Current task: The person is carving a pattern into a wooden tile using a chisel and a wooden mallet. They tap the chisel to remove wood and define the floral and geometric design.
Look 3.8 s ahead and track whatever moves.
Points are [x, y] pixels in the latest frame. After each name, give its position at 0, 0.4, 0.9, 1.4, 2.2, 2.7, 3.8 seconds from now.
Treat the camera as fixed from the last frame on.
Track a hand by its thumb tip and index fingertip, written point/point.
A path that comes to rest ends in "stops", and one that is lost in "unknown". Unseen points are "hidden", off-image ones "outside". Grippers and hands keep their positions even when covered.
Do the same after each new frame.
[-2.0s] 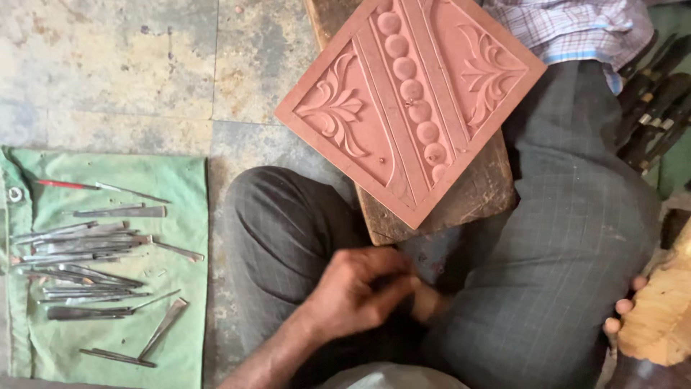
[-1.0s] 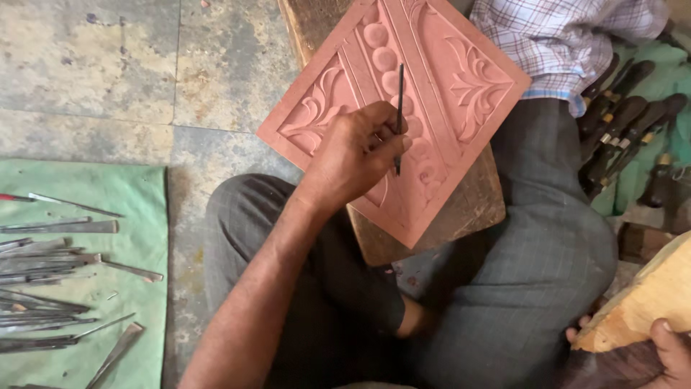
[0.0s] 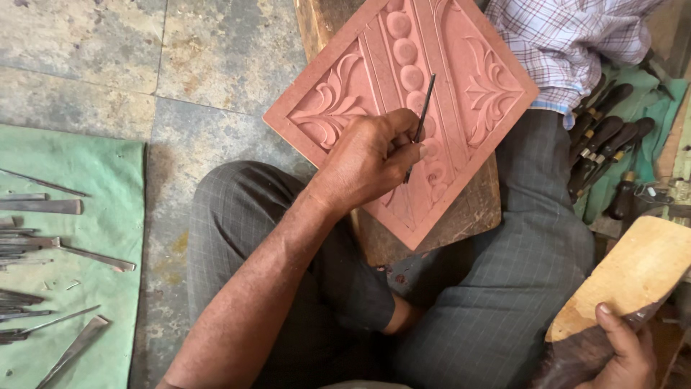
thin metal chisel: [420, 128] [417, 129] [419, 129] [424, 133] [423, 133] [424, 133] [434, 149]
two-tone wooden mallet: [615, 294] [618, 292] [614, 290] [595, 202] [581, 82] [587, 82] [584, 119]
left hand: [421, 151]/[412, 147] [420, 151]/[411, 147] [418, 151]/[411, 147] [426, 155]/[414, 151] [419, 155]/[414, 146] [422, 157]/[411, 153] [426, 172]/[420, 167]
right hand: [607, 309]/[615, 291] [607, 302]/[613, 282] [606, 298]/[611, 285] [551, 259]/[599, 227] [550, 162]/[588, 68] [543, 152]/[568, 96] [558, 187]/[596, 126]

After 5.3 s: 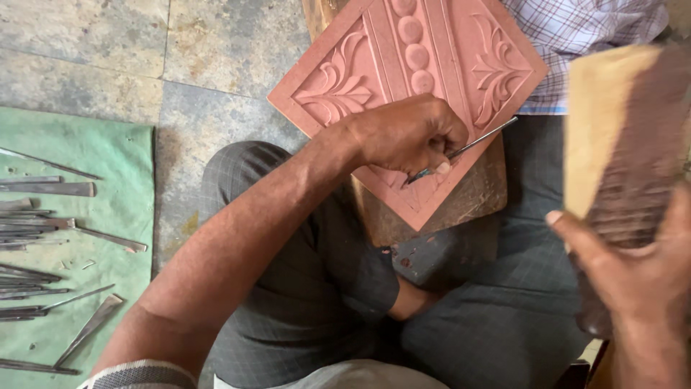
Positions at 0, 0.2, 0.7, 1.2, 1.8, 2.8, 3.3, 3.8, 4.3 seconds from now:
thin metal chisel: [460, 151] [464, 154] [466, 167] [466, 174] [465, 182] [459, 196] [448, 203] [440, 206] [424, 136]
two-tone wooden mallet: [624, 151] [617, 163] [582, 188] [566, 200] [562, 219] [533, 239] [527, 249] [513, 250] [612, 285]
left hand: [443, 170]/[432, 153] [442, 174]/[432, 157] [450, 184]/[438, 164] [446, 182]/[443, 175] [442, 192]/[438, 184] [439, 198]/[443, 194] [431, 206]/[434, 204] [423, 208]/[427, 204] [370, 143]/[381, 154]
right hand: [557, 218]/[613, 177] [553, 219]/[602, 195] [542, 241]/[602, 201] [519, 258]/[595, 218] [505, 262]/[575, 236] [472, 274]/[539, 258] [461, 283]/[532, 269] [452, 284]/[517, 265] [523, 303]/[576, 288]

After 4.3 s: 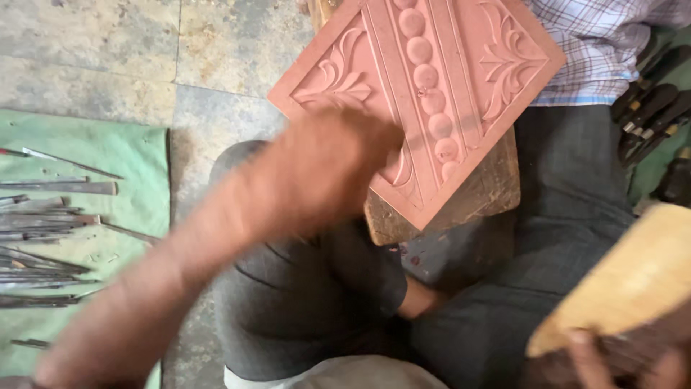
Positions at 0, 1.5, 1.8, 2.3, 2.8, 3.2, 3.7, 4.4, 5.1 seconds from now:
thin metal chisel: [421, 139] [426, 109] [430, 110] [435, 118] [445, 118] [449, 125] [459, 140] [465, 158] [463, 170]
two-tone wooden mallet: [632, 297] [652, 316] [640, 236] [615, 62] [586, 98] [637, 92] [618, 136] [590, 181] [601, 211]
left hand: [365, 147]/[377, 157] [428, 136]/[425, 124] [425, 137]/[426, 122] [428, 144]/[425, 131] [436, 145]/[433, 136] [440, 151]/[430, 144] [441, 165]/[444, 154] [442, 174]/[441, 168] [436, 186]/[442, 183]
right hand: [531, 311]/[592, 298] [612, 293]/[683, 284] [571, 273]/[637, 234] [561, 167]/[595, 109] [567, 182]/[606, 103] [564, 181]/[594, 147] [564, 207]/[619, 160] [534, 238]/[621, 198] [512, 257]/[614, 227]

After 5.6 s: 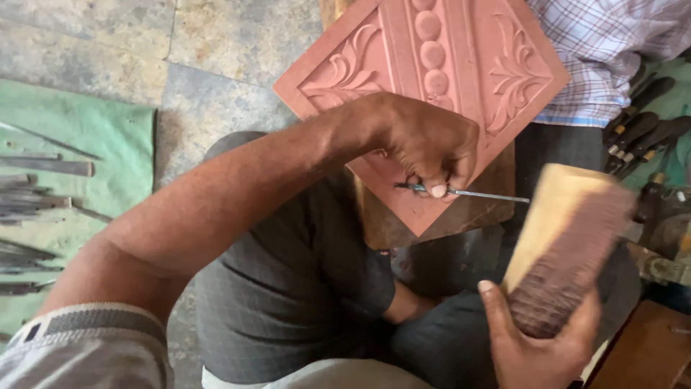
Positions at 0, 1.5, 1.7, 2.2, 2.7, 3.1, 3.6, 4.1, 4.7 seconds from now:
thin metal chisel: [462, 192] [390, 65] [333, 48] [436, 103] [431, 111] stops
two-tone wooden mallet: [565, 249] [647, 307] [659, 327] [649, 346] [616, 379] [625, 330] [593, 83] [579, 77] [578, 74]
left hand: [434, 195]/[440, 199] [406, 87]/[404, 76] [347, 50]/[338, 44] [425, 132]/[423, 121] [422, 133]/[426, 121] [422, 135]/[425, 123] [427, 140]/[426, 126] [420, 132]/[429, 121] [421, 136]/[425, 124]
right hand: [488, 288]/[573, 267] [656, 339]/[625, 295] outside/[650, 303] [688, 347]/[651, 310] [678, 360]/[648, 319] [638, 325]/[614, 292] [545, 164]/[609, 69] [554, 159]/[610, 51] [548, 155]/[599, 52]

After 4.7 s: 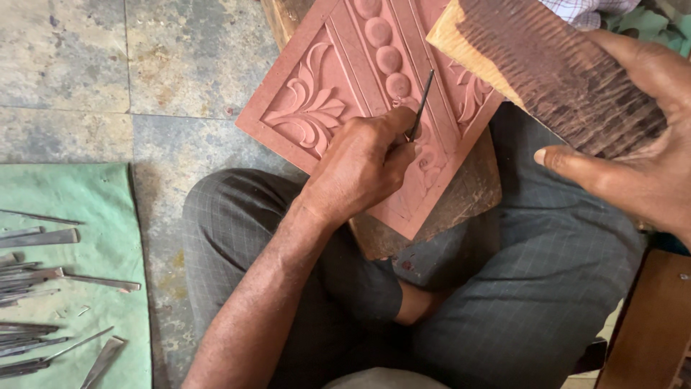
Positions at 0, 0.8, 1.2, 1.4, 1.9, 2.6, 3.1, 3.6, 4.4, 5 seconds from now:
thin metal chisel: [417, 122] [416, 130] [414, 126] [414, 127] [414, 130] [417, 137] [423, 144] [430, 146] [437, 159] [443, 170]
two-tone wooden mallet: [551, 67] [539, 88] [561, 71] [540, 88] [552, 76] [574, 69] [563, 95] [560, 113] [571, 140] [582, 146]
left hand: [409, 148]/[410, 136] [411, 153]/[411, 143] [403, 152]/[409, 145] [405, 154]/[409, 147] [414, 160]/[408, 152] [417, 164]/[411, 157] [421, 170]/[412, 165] [426, 171]/[423, 160] [416, 172]/[422, 172] [423, 174]/[439, 176]
right hand: [537, 148]/[567, 45] [546, 151]/[573, 58] [547, 141]/[585, 42] [550, 154]/[579, 52] [548, 148]/[569, 65] [552, 140]/[582, 77] [573, 163]/[613, 75] [567, 172]/[597, 105] [575, 204]/[596, 157] [558, 208]/[577, 176]

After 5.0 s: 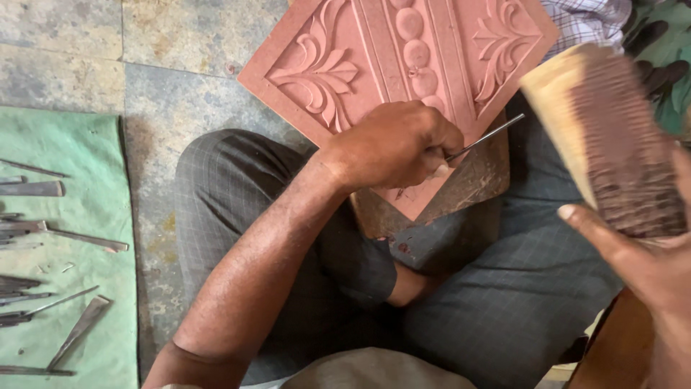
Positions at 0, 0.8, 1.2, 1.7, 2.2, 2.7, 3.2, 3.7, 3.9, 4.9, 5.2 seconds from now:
thin metal chisel: [460, 153] [439, 131] [414, 113] [414, 113] [415, 112] [410, 111] [390, 109] [375, 106] [373, 108] [388, 111] [394, 115]
two-tone wooden mallet: [605, 140] [608, 183] [578, 160] [554, 95] [540, 78] [576, 41] [544, 26] [494, 50] [487, 33] [528, 29] [530, 49]
left hand: [440, 156]/[455, 159] [417, 152]/[421, 152] [413, 138]/[410, 126] [412, 141]/[411, 123] [413, 138]/[407, 128] [405, 135]/[393, 125] [378, 132]/[375, 124] [375, 131]/[366, 124] [371, 129]/[362, 125] [381, 135]/[377, 125] [388, 139]/[385, 130]
right hand: [571, 202]/[596, 171] [562, 234]/[602, 196] [545, 221]/[594, 158] [530, 173]/[568, 95] [530, 154]/[561, 65] [537, 144]/[576, 55] [514, 116]/[554, 8] [510, 111]/[525, 3] [499, 106]/outside [514, 124]/[543, 4] [517, 134]/[544, 20]

